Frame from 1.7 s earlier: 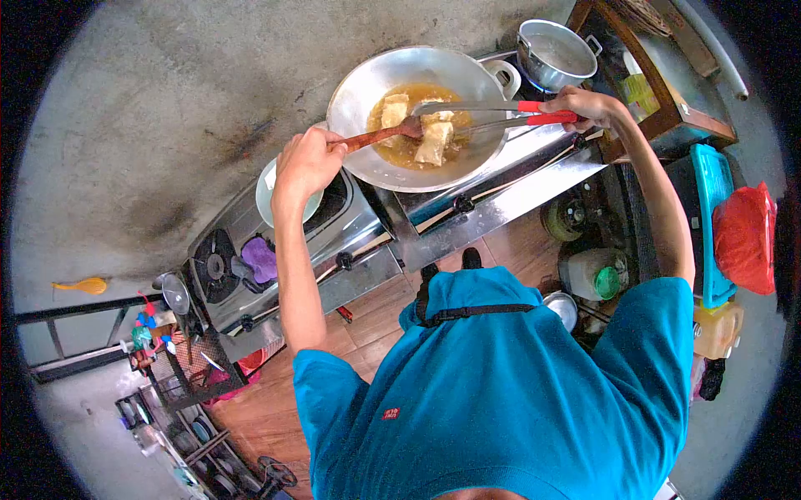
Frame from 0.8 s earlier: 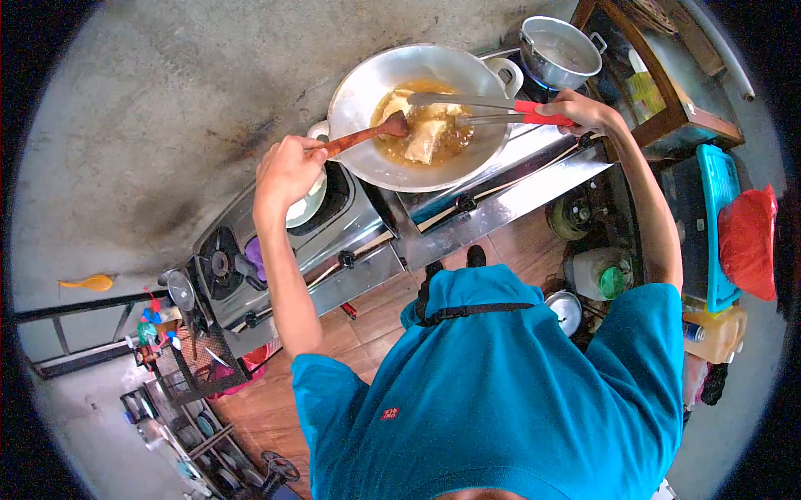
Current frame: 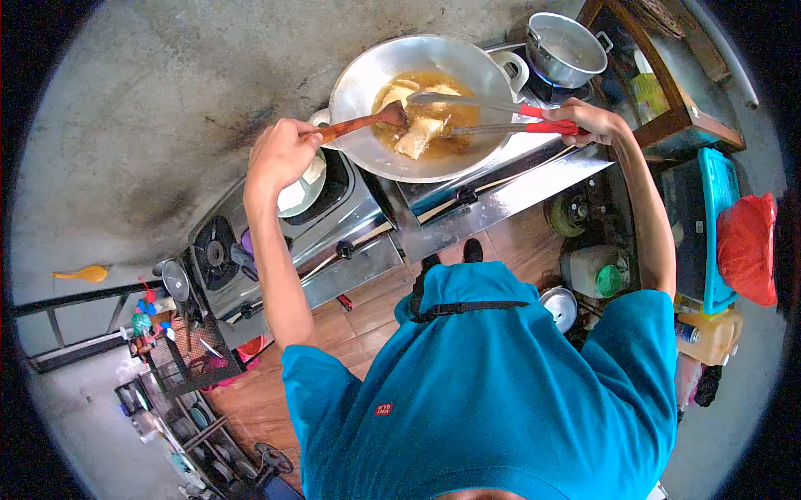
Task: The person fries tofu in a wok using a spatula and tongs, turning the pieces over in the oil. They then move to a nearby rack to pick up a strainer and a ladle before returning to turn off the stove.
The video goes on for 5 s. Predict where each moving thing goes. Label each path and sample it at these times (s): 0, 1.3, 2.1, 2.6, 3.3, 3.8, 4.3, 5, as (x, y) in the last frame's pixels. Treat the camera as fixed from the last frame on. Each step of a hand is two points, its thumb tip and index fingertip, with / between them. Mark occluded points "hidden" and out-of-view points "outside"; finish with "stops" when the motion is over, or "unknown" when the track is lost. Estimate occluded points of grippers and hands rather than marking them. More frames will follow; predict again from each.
wooden spatula: (347, 126) (371, 117) (341, 130) (345, 132) (339, 138) (329, 125) (318, 136) (324, 152)
red-handled metal tongs: (503, 116) (518, 107) (497, 110) (498, 99) (501, 94) (502, 90) (488, 108) (453, 89)
long fried tofu piece: (419, 135) (438, 117) (422, 122) (424, 130) (433, 128) stops
left hand: (318, 138)/(316, 132) (347, 124)/(343, 122) (315, 139)/(313, 135) (315, 139)/(315, 134) (315, 142)/(310, 136) (283, 139)/(282, 133) (285, 181)/(282, 176) (302, 200)/(301, 194)
right hand: (542, 115)/(557, 134) (563, 112)/(564, 128) (544, 114)/(555, 129) (541, 101)/(554, 124) (547, 101)/(565, 125) (547, 107)/(560, 132) (529, 138)/(531, 129) (488, 108)/(488, 99)

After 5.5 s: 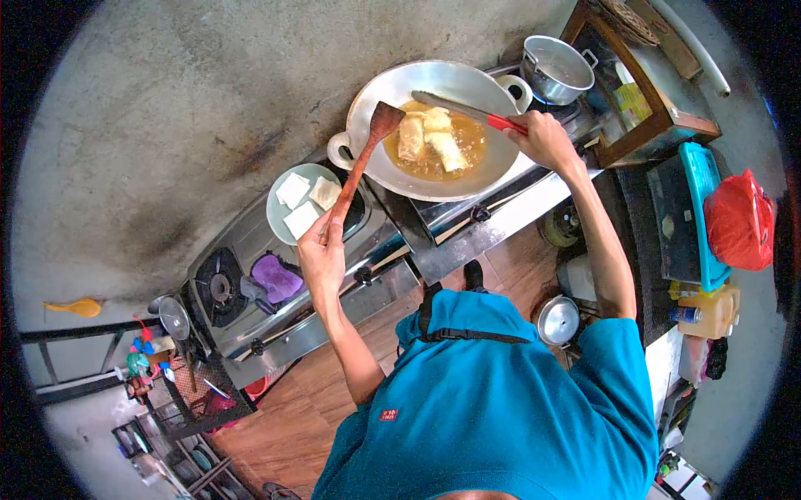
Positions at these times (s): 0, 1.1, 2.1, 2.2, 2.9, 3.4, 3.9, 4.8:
wooden spatula: (357, 171) (405, 180) (490, 142) (489, 150) (513, 137) (522, 129) (508, 142) (499, 145)
red-handled metal tongs: (476, 114) (509, 127) (527, 136) (524, 140) (526, 141) (534, 141) (507, 169) (497, 159)
left hand: (336, 218)/(333, 210) (394, 241)/(383, 233) (515, 188)/(516, 191) (509, 189)/(511, 189) (526, 180)/(513, 174) (534, 182)/(522, 172) (527, 204)/(518, 195) (536, 200)/(521, 188)
right hand: (511, 131)/(510, 119) (538, 144)/(534, 129) (555, 183)/(546, 163) (551, 192)/(546, 161) (557, 205)/(562, 169) (562, 230)/(570, 174) (585, 163)/(587, 150) (547, 226)/(532, 194)

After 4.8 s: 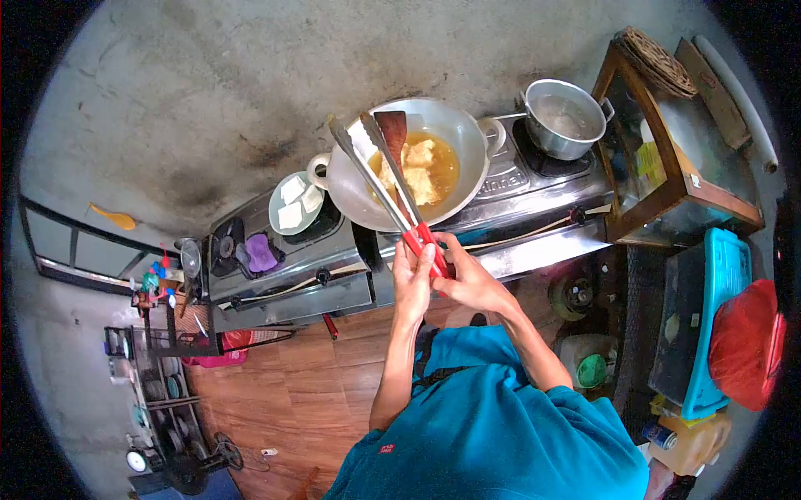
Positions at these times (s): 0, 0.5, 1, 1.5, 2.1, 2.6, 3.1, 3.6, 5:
wooden spatula: (402, 185) (372, 185) (303, 191) (293, 191) (296, 191) (297, 192) (306, 172) (316, 164) (289, 174)
red-handled metal tongs: (394, 197) (377, 177) (407, 204) (403, 216) (385, 201) (383, 199) (379, 193) (384, 189) (421, 138)
long fried tofu piece: (422, 186) (417, 186) (412, 185) (397, 185) (391, 185) (379, 183) stops
left hand: (431, 246)/(423, 231) (373, 230)/(389, 225) (297, 235)/(311, 228) (285, 236)/(298, 227) (289, 235)/(300, 227) (290, 235)/(301, 229) (290, 190)/(294, 184) (294, 180)/(300, 175) (266, 209)/(272, 202)
right hand: (434, 274)/(433, 239) (396, 244)/(406, 225) (434, 256)/(443, 227) (433, 264)/(431, 223) (422, 245)/(412, 209) (416, 231)/(407, 201) (415, 221)/(406, 197) (419, 214)/(411, 194) (453, 157)/(448, 137)

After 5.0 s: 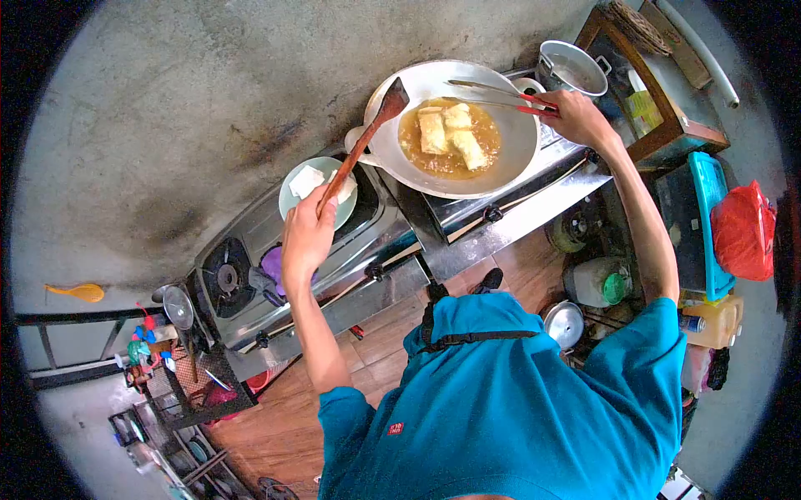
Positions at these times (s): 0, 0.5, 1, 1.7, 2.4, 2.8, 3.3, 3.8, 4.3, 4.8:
wooden spatula: (358, 149) (385, 152) (388, 156) (380, 155) (395, 172) (414, 177) (411, 173) (389, 180) (373, 199) (431, 186)
red-handled metal tongs: (507, 97) (519, 147) (529, 149) (545, 144) (528, 150) (542, 141) (540, 142) (537, 142) (551, 145) (534, 145)
long fried tofu piece: (468, 149) (474, 147) (482, 144) (478, 140) (484, 140) (487, 134) (483, 131) (477, 127) (471, 121) (471, 121)
left hand: (334, 200)/(333, 191) (361, 195)/(362, 187) (366, 198)/(366, 191) (361, 201)/(359, 192) (392, 233)/(390, 222) (420, 241)/(414, 229) (418, 241)/(411, 229) (392, 254)/(382, 237) (374, 273)/(361, 252) (457, 248)/(448, 235)
right hand: (548, 116)/(536, 97) (563, 171)/(550, 147) (585, 177)/(569, 149) (592, 166)/(574, 141) (574, 173)/(559, 151) (582, 160)/(565, 136) (579, 162)/(561, 138) (574, 162)/(560, 139) (591, 174)/(581, 148) (563, 195)/(566, 173)

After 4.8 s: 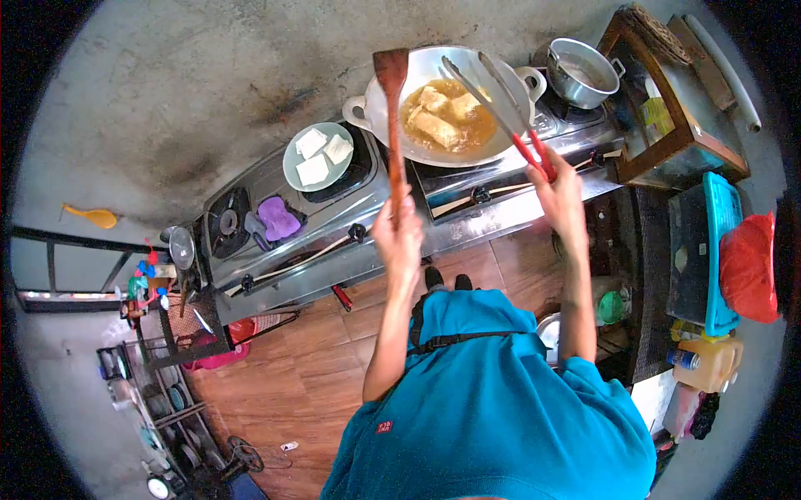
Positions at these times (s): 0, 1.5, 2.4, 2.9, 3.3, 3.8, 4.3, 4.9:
wooden spatula: (394, 140) (379, 140) (451, 169) (446, 171) (441, 168) (443, 175) (432, 173) (407, 169)
red-handled metal tongs: (507, 115) (362, 167) (425, 190) (419, 194) (413, 193) (414, 199) (402, 201) (380, 201)
left hand: (410, 199)/(409, 189) (392, 179)/(394, 185) (419, 217)/(417, 197) (410, 223)/(409, 205) (409, 220)/(404, 202) (408, 227)/(405, 207) (396, 230)/(395, 211) (391, 237)/(391, 223)
right hand: (533, 166)/(541, 147) (446, 228)/(463, 203) (486, 202)/(495, 203) (487, 197)/(492, 199) (489, 200)/(493, 202) (492, 201)/(494, 205) (489, 199)/(491, 202) (494, 207)/(500, 213)

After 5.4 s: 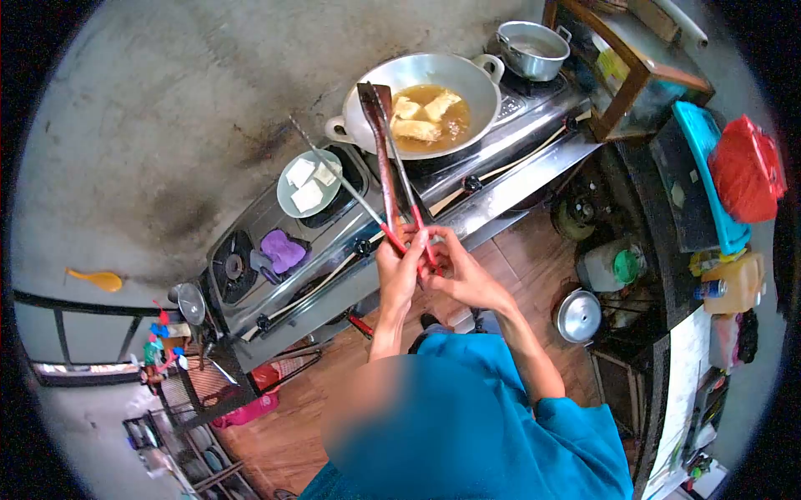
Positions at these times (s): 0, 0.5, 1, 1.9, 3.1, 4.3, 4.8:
wooden spatula: (383, 162) (376, 165) (396, 117) (368, 138) (371, 148) (377, 150) (371, 154)
red-handled metal tongs: (382, 200) (368, 185) (381, 142) (477, 91) (459, 89) (462, 82) (452, 62)
small fried tofu piece: (405, 109) (405, 109) (405, 109) (405, 109) (408, 98) stops
left hand: (423, 232)/(421, 233) (405, 220)/(408, 225) (416, 162)/(427, 174) (388, 187)/(403, 191) (395, 200)/(409, 206) (401, 201)/(414, 206) (398, 207)/(411, 210)
right hand: (424, 280)/(425, 233) (395, 257)/(402, 209) (421, 190)/(422, 163) (524, 106)/(510, 81) (507, 98)/(490, 80) (508, 91)/(492, 72) (493, 73)/(478, 52)

